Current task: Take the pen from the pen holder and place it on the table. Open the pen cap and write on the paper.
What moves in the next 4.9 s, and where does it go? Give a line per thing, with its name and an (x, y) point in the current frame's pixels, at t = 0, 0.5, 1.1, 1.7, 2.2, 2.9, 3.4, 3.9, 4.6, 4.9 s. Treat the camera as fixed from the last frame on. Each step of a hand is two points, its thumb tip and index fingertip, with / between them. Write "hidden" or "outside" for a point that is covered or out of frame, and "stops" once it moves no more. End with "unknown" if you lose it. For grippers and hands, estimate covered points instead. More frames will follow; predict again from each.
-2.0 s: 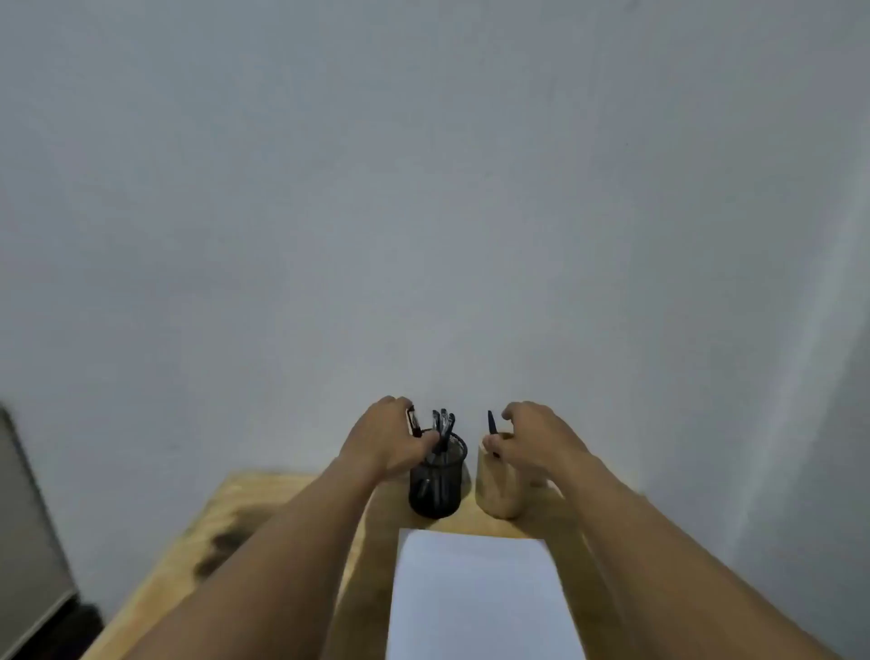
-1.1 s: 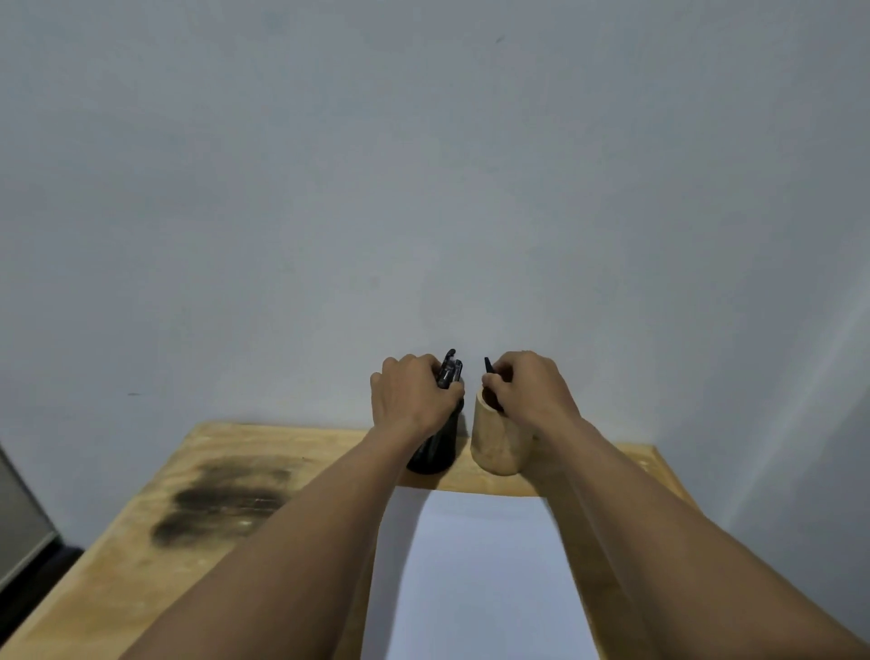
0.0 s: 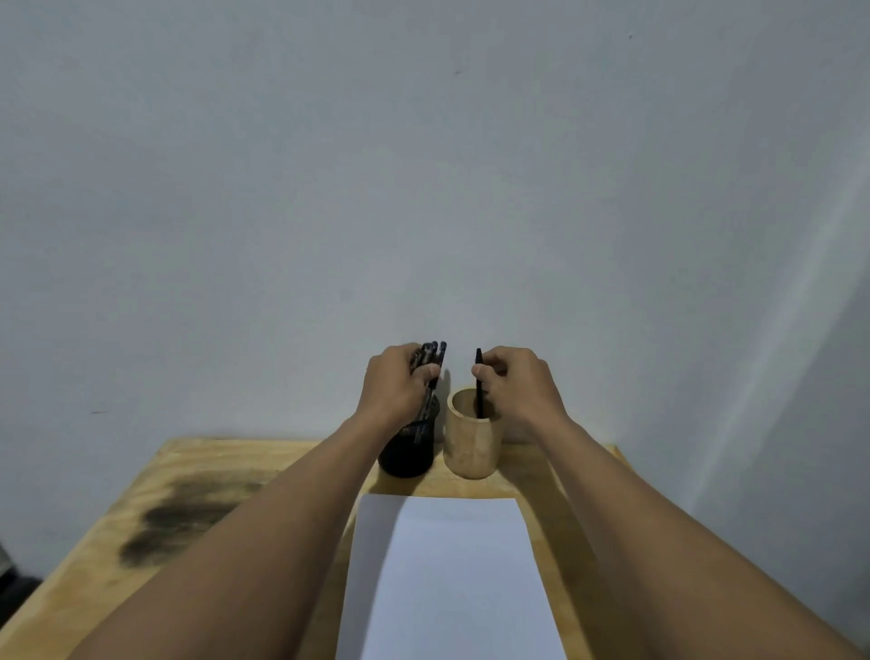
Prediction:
black ballpoint pen: (480, 385) (453, 358) (262, 552) (225, 607) (221, 560) (264, 509) (380, 454) (421, 463) (447, 496) (450, 500)
bunch of clear gel pens: (428, 381) (358, 355) (145, 560) (115, 617) (129, 606) (95, 633) stops
black pen cap: hidden hidden hidden hidden hidden (236, 509) (319, 473) (352, 473) (360, 483) (380, 491)
left hand: (433, 364)/(428, 378) (377, 311)/(370, 324) (203, 494)/(185, 498) (191, 534)/(146, 548) (179, 550)/(165, 546) (225, 510)/(244, 498) (310, 480)/(319, 464) (342, 471)/(356, 463) (352, 486)/(360, 480) (366, 489)/(374, 487)
right hand: (478, 364)/(475, 368) (461, 313)/(461, 292) (247, 489)/(262, 464) (210, 553)/(228, 548) (228, 565)/(236, 584) (272, 498)/(288, 496) (341, 459)/(340, 475) (383, 459)/(372, 474) (418, 497)/(407, 505) (424, 501)/(410, 509)

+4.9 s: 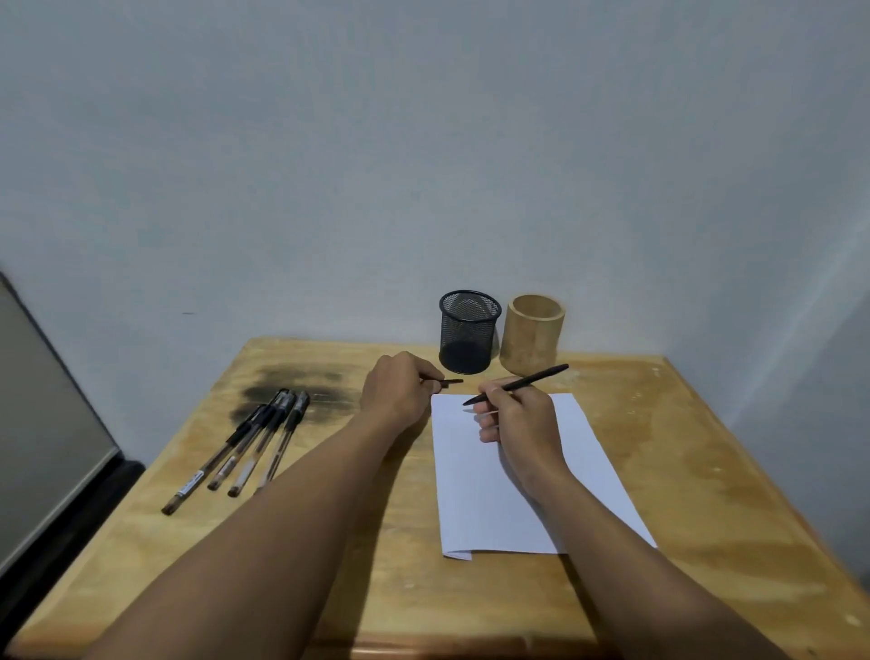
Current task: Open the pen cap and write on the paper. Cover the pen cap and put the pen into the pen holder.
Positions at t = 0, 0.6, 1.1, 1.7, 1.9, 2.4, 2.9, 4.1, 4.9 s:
black ballpoint pen: (517, 384) (511, 369) (482, 371) (487, 372) (491, 372) (494, 371) (505, 364) (548, 332) (540, 327)
black pen cap: (446, 382) (442, 385) (442, 385) (442, 385) (442, 385) (442, 385) (442, 385) (462, 335) (487, 324)
left hand: (433, 380)/(440, 379) (440, 427)/(431, 403) (438, 428)/(430, 407) (439, 427)/(429, 402) (439, 427)/(429, 401) (439, 427)/(430, 401) (436, 418)/(431, 402) (451, 337)/(459, 334) (482, 321)/(492, 320)
right hand: (491, 385)/(478, 392) (478, 377)/(477, 386) (449, 385)/(453, 392) (455, 384)/(459, 393) (457, 383)/(459, 392) (459, 385)/(463, 393) (471, 364)/(471, 376) (517, 327)/(515, 330) (508, 321)/(503, 336)

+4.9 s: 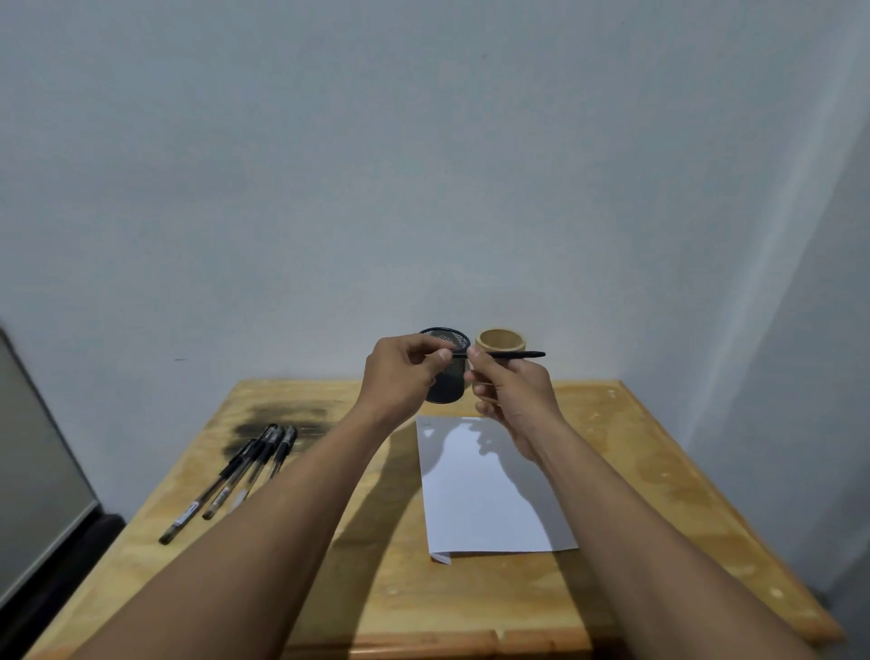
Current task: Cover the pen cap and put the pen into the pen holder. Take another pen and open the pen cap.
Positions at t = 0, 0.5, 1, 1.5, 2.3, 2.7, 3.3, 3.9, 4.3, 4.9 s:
black ballpoint pen: (500, 355) (506, 353) (531, 303) (516, 311) (493, 327) stops
black pen cap: (454, 354) (487, 347) (537, 274) (522, 289) (493, 319) stops
clear gel pen with black grip: hidden hidden hidden hidden hidden hidden (275, 479) (359, 385) (470, 371) (488, 378)
clear pen cap with black clip: hidden hidden hidden hidden hidden hidden hidden (359, 436) (411, 391) (431, 389)
left hand: (448, 350)/(456, 349) (481, 336)/(489, 339) (525, 380)/(498, 354) (506, 379)/(481, 344) (499, 383)/(485, 359) (347, 442)/(338, 434) (254, 504)/(258, 508) (327, 422)/(310, 397) (409, 398)/(419, 386) (426, 386)/(434, 397)
right hand: (470, 349)/(467, 363) (503, 353)/(490, 343) (537, 291)/(533, 288) (519, 309)/(520, 306) (520, 319)/(514, 312) (395, 385)/(390, 378) (292, 469)/(274, 454) (357, 398)/(363, 403) (442, 376)/(441, 384) (460, 373)/(457, 380)

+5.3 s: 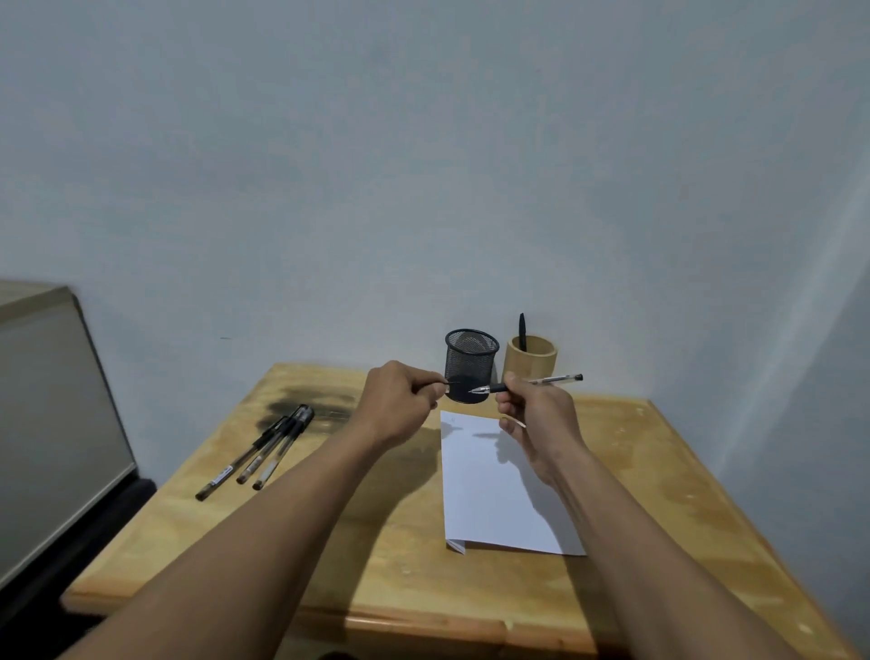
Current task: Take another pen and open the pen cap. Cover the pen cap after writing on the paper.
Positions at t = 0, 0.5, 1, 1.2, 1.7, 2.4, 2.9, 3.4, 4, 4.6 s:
clear gel pen with black grip: (527, 384) (515, 416) (514, 420) (514, 418) (495, 416) (495, 421) (500, 420) (505, 420) (530, 394) (546, 369)
clear pen cap with black clip: (443, 388) (437, 398) (436, 409) (436, 416) (436, 416) (436, 416) (436, 416) (436, 416) (441, 417) (489, 372)
left hand: (434, 385)/(444, 385) (432, 403)/(433, 399) (426, 409)/(430, 399) (444, 429)/(443, 420) (449, 454)/(445, 435) (448, 454)/(442, 433) (448, 454)/(442, 434) (448, 453)/(442, 431) (429, 410)/(429, 414) (483, 374)/(490, 372)
right hand: (505, 378)/(501, 386) (504, 412)/(487, 407) (504, 416)/(486, 413) (503, 415)/(486, 412) (473, 412)/(476, 424) (473, 420)/(475, 436) (480, 420)/(480, 434) (484, 420)/(487, 428) (516, 388)/(507, 395) (532, 363)/(533, 370)

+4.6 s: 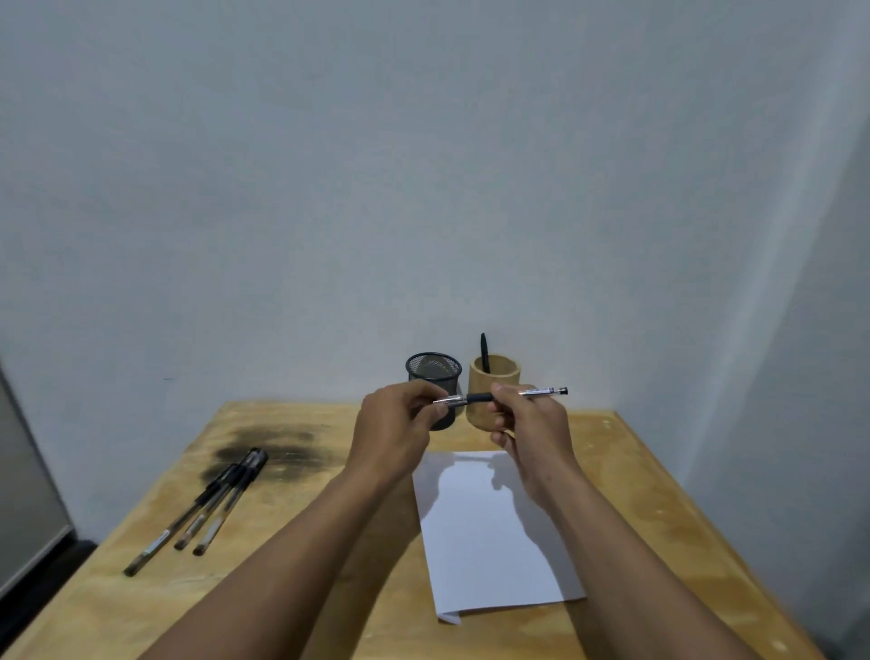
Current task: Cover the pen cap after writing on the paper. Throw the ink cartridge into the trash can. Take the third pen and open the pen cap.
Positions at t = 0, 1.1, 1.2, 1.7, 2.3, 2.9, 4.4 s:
clear gel pen with black grip: (506, 395) (511, 398) (536, 402) (777, 489) outside outside hidden
clear pen cap with black clip: (449, 401) (479, 398) (503, 400) (738, 466) outside hidden hidden
left hand: (442, 405)/(449, 402) (469, 396)/(476, 396) (494, 399)/(502, 400) (728, 524)/(704, 503) (783, 609)/(732, 541) (791, 606)/(734, 543) (242, 517)/(231, 517)
right hand: (491, 389)/(493, 397) (518, 397)/(527, 405) (545, 399)/(541, 383) (800, 497)/(786, 491) outside outside (362, 460)/(358, 453)

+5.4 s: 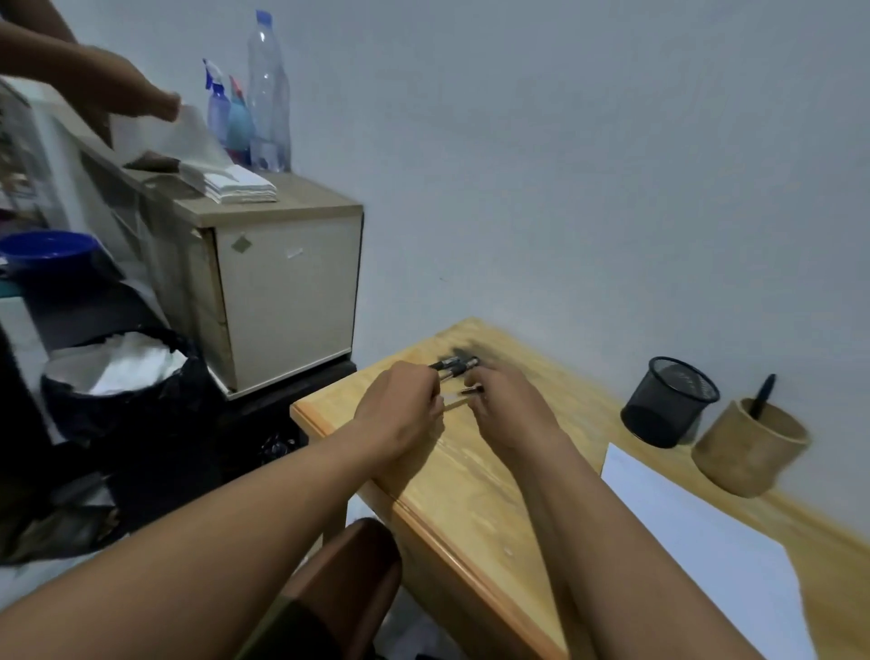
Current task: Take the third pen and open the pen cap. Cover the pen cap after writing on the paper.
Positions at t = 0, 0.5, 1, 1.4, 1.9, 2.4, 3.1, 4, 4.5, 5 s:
clear gel pen with black grip: (458, 396) (621, 388) (750, 472) (744, 477) (741, 482) (700, 497) (697, 488) (673, 472) stops
clear pen cap with black clip: hidden (567, 396) (672, 433) (664, 440) (599, 429) (607, 440) stops
left hand: (431, 394)/(427, 405) (563, 404)/(564, 379) (657, 429)/(668, 421) (653, 429)/(661, 428) (581, 421)/(589, 423) (593, 434)/(604, 429) (602, 508)/(604, 462) (600, 504)/(599, 454) stops
right hand: (473, 394)/(466, 391) (619, 375)/(614, 390) (717, 442)/(704, 448) (712, 447)/(698, 454) (724, 459)/(702, 467) (684, 473)/(667, 469) (665, 467)/(656, 478) (643, 456)/(638, 473) (640, 462)/(637, 474) (645, 464)/(642, 475)

